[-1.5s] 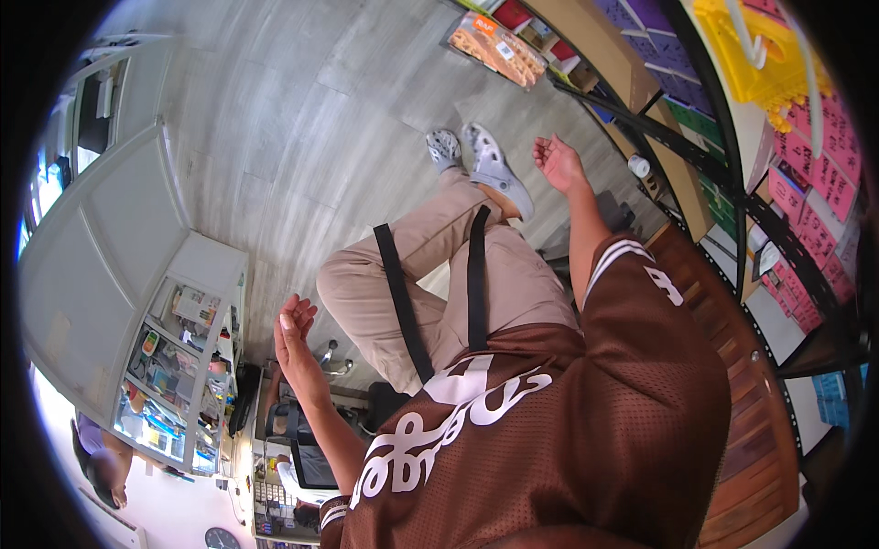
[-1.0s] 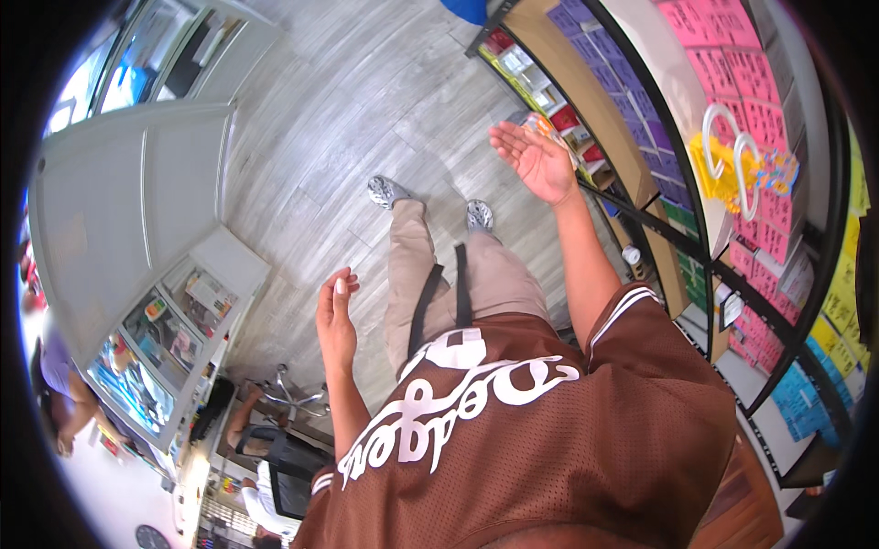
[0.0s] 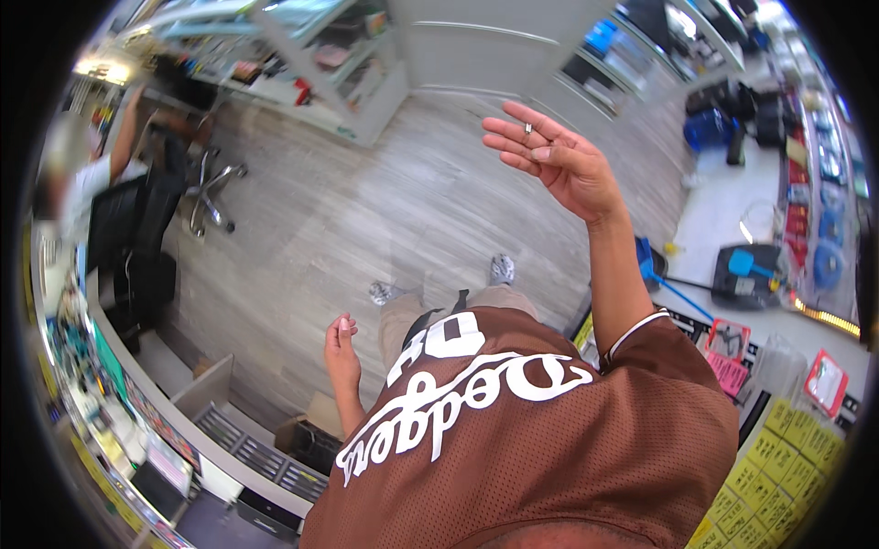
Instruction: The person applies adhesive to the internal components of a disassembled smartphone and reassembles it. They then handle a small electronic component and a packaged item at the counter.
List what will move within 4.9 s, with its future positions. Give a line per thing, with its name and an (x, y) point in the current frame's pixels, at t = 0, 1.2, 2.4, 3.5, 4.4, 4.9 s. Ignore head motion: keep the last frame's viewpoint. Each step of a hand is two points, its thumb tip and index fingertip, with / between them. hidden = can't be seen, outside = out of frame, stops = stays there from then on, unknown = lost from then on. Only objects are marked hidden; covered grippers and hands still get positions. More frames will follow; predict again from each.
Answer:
small metal electronic component: (527, 129) hidden (98, 388) (64, 341) (59, 347) (57, 330)
left hand: (343, 320)/(349, 314) (124, 353)/(131, 343) (106, 393)/(96, 388) (70, 346)/(62, 345) (62, 349)/(57, 351) (59, 337)/(54, 331)
right hand: (543, 146)/(507, 106) (133, 333)/(138, 349) (72, 354)/(80, 391) (62, 337)/(65, 347) (57, 344)/(60, 351) (56, 329)/(61, 330)

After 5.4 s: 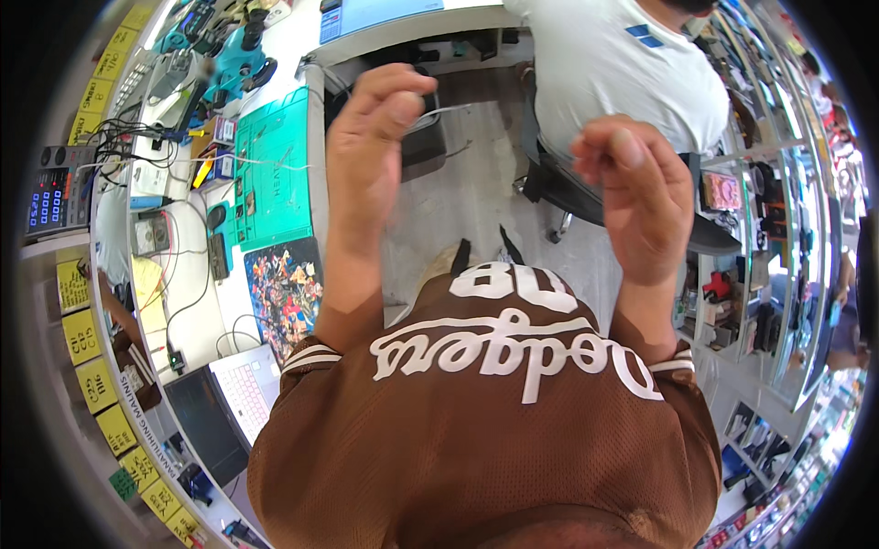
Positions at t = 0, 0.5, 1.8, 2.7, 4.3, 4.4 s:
left hand: (398, 98)/(414, 78) (398, 153)/(389, 150) (651, 327)/(644, 318) (791, 458)/(798, 454) (795, 445)/(799, 431) (795, 447)/(799, 432)
right hand: (630, 139)/(591, 130) (666, 190)/(641, 181) (715, 459)/(713, 453) (742, 506)/(740, 503) (782, 462)/(797, 450) (783, 463)/(798, 451)

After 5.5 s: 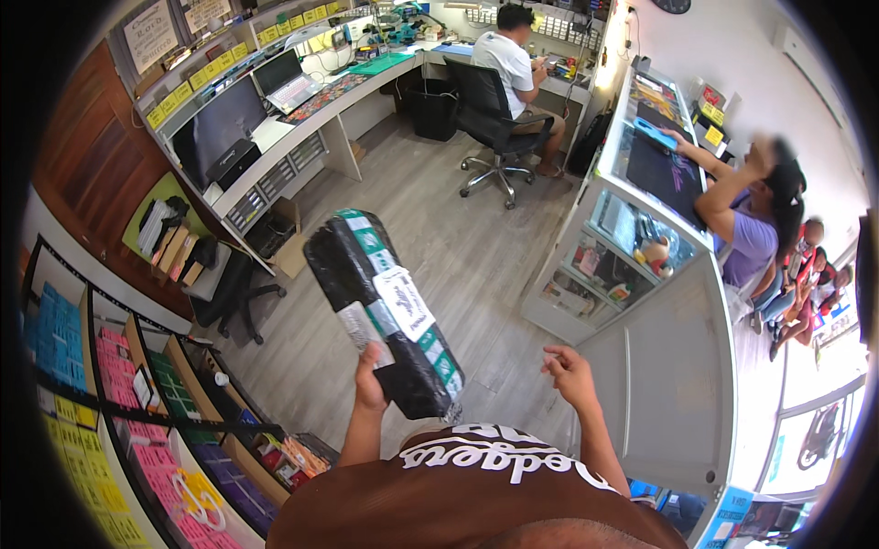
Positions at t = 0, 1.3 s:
black wrapped parcel with green tape and white label: (385, 314) (333, 113)
left hand: (367, 344)/(392, 328) (321, 113)/(329, 115)
right hand: (549, 361)/(546, 365) (456, 162)/(458, 171)

